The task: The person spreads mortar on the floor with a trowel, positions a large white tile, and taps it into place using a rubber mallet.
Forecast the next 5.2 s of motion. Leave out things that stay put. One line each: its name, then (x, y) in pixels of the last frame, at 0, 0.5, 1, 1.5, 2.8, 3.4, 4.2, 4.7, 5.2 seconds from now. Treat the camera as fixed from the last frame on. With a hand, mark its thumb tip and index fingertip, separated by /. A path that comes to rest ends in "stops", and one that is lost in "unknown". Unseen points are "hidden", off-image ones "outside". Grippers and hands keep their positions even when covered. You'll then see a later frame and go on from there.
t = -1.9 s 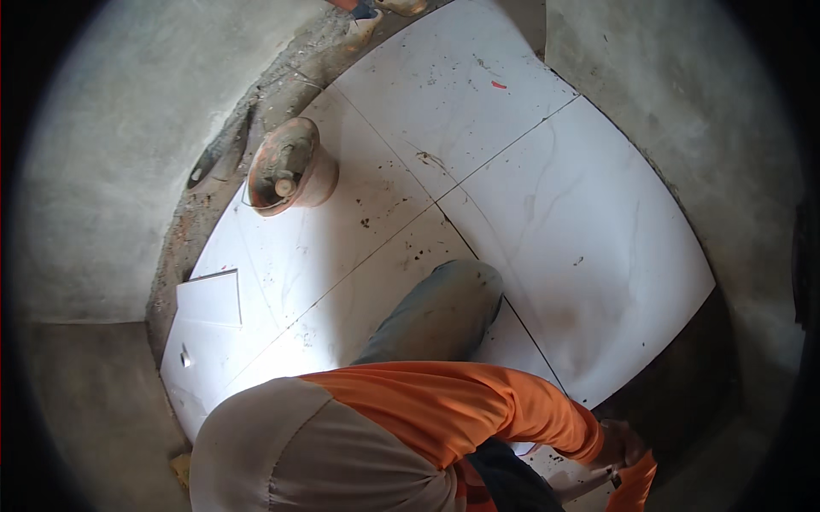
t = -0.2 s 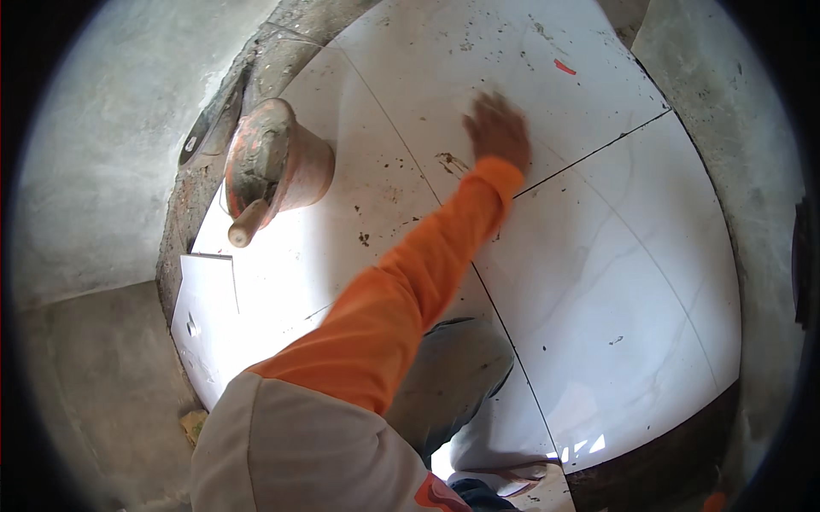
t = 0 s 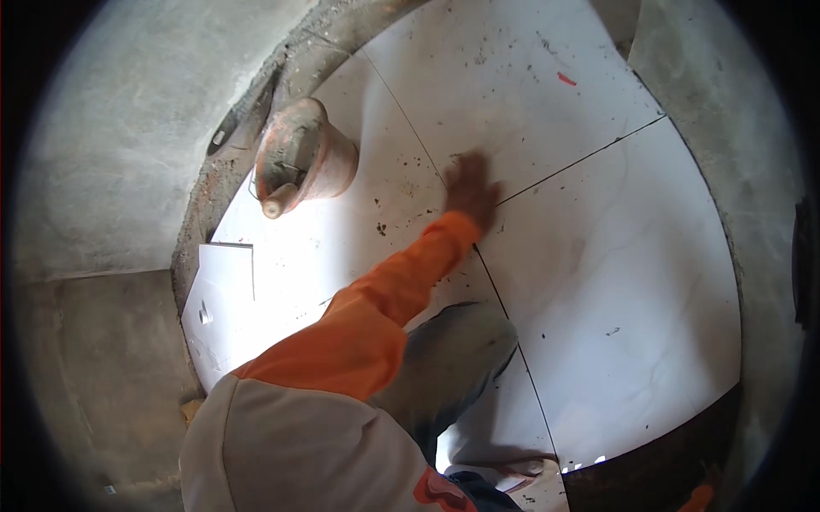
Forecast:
thin guide string: (608, 228) (578, 233) (547, 239) (568, 266) (582, 288) (608, 309) (637, 412) (594, 439) outside
left hand: (491, 187)/(474, 159) (452, 175)/(430, 154) (378, 226)/(359, 228) (435, 297)/(430, 308) (420, 321)/(427, 317) (409, 364)/(398, 327) (431, 408)/(429, 372) (530, 429)/(537, 405) outside
right hand: (707, 468)/(704, 473) (679, 471)/(675, 477) (671, 473)/(666, 476) (675, 476)/(672, 469) (665, 462)/(667, 463) (676, 460)/(665, 461) outside outside unknown

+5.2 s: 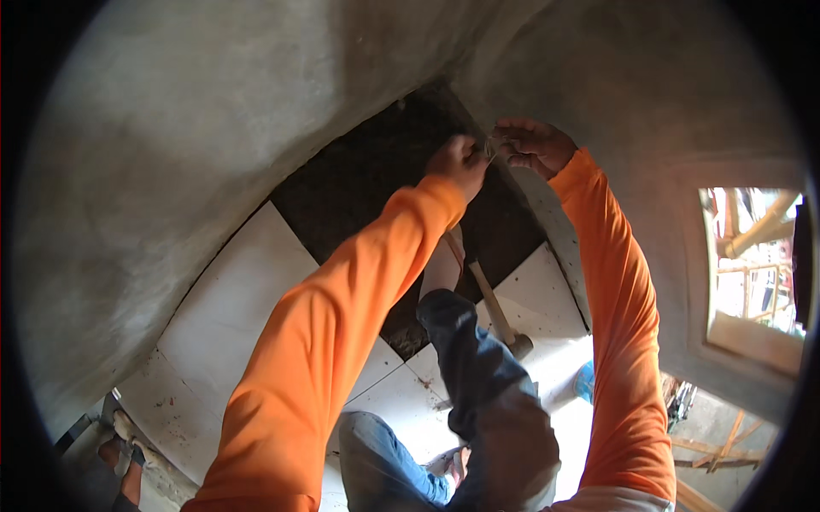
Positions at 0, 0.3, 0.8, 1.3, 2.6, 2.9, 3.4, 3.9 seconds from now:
thin guide string: (487, 148) (478, 159) (401, 210) (396, 198) (392, 194) (391, 197) (387, 192) (393, 199)
left hand: (474, 151)/(467, 143) (484, 131)/(487, 141) (463, 129)/(464, 139) (457, 118)/(461, 127) (465, 119)/(463, 125) (464, 119)/(461, 126) (456, 120)/(457, 127) (450, 114)/(457, 117)
right hand: (512, 138)/(500, 124) (479, 144)/(477, 125) (474, 148)/(478, 141) (460, 122)/(455, 131) (475, 127)/(467, 138) (468, 127)/(462, 138) (474, 119)/(473, 122) (467, 134)/(460, 134)

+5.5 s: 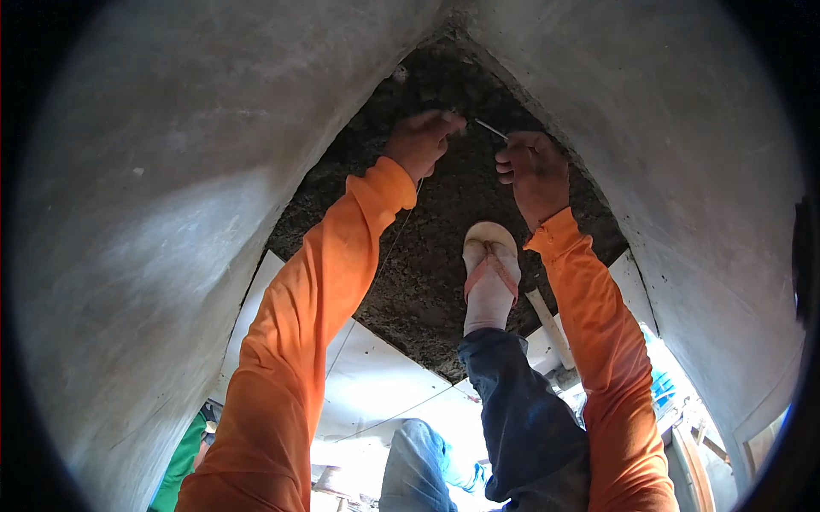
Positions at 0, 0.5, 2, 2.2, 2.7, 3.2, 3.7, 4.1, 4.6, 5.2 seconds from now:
thin guide string: (395, 239) (401, 228) (487, 104) (476, 95) (474, 99) (473, 98) (423, 178) (390, 232) (371, 237) (379, 226)
metal nail: (492, 129) (491, 126) hidden hidden (472, 110) (484, 106) (497, 111) (499, 81) (501, 81) (491, 85)
left hand: (456, 119)/(462, 127) (466, 122)/(476, 117) (468, 93)/(478, 113) (453, 91)/(473, 106) (454, 83)/(458, 92) (471, 103)/(474, 109) (472, 62)/(473, 71) (493, 68)/(485, 72) (471, 72)/(478, 72) (471, 70)/(479, 74)
right hand: (516, 146)/(508, 143) (511, 139)/(505, 139) (486, 119)/(490, 125) (481, 118)/(486, 121) (484, 125)/(482, 131) (495, 120)/(490, 127) (509, 120)/(511, 126) (501, 96)/(502, 97) (515, 97)/(512, 98) (503, 106)/(502, 106)

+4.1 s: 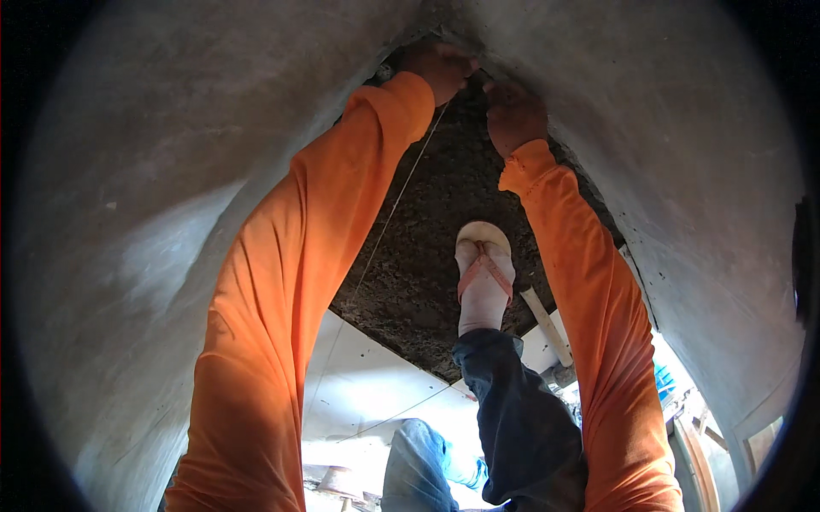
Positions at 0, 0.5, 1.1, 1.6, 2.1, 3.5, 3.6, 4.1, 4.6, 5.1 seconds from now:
thin guide string: (381, 236) (360, 242) (367, 230) (368, 227) (365, 229) (475, 116) (473, 116) (472, 117) (470, 117) (478, 124)
metal nail: (488, 77) (489, 78) (479, 82) (477, 85) (471, 101) hidden hidden hidden hidden hidden
left hand: (481, 63)/(473, 68) (458, 69)/(465, 69) (458, 67)/(466, 70) (459, 72)/(465, 75) (460, 76)/(456, 88) (468, 112)/(476, 112) (462, 110)/(471, 110) (465, 119)/(466, 115) (464, 118)/(462, 121) (473, 126)/(473, 126)
right hand: (490, 92)/(492, 93) (504, 94)/(501, 94) (491, 103)/(490, 103) (488, 105)/(487, 104) (483, 112)/(484, 102) (481, 119)/(484, 118) (480, 123)/(488, 117) (481, 121)/(483, 122) (483, 116)/(477, 120) (493, 115)/(482, 122)

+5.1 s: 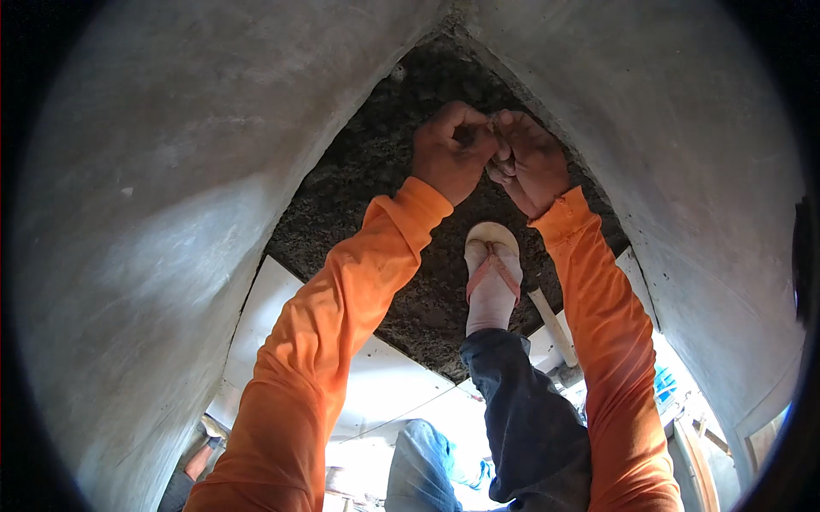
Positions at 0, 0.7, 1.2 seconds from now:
left hand: (489, 128)/(489, 128) (481, 116)/(481, 112) (482, 104)/(488, 112)

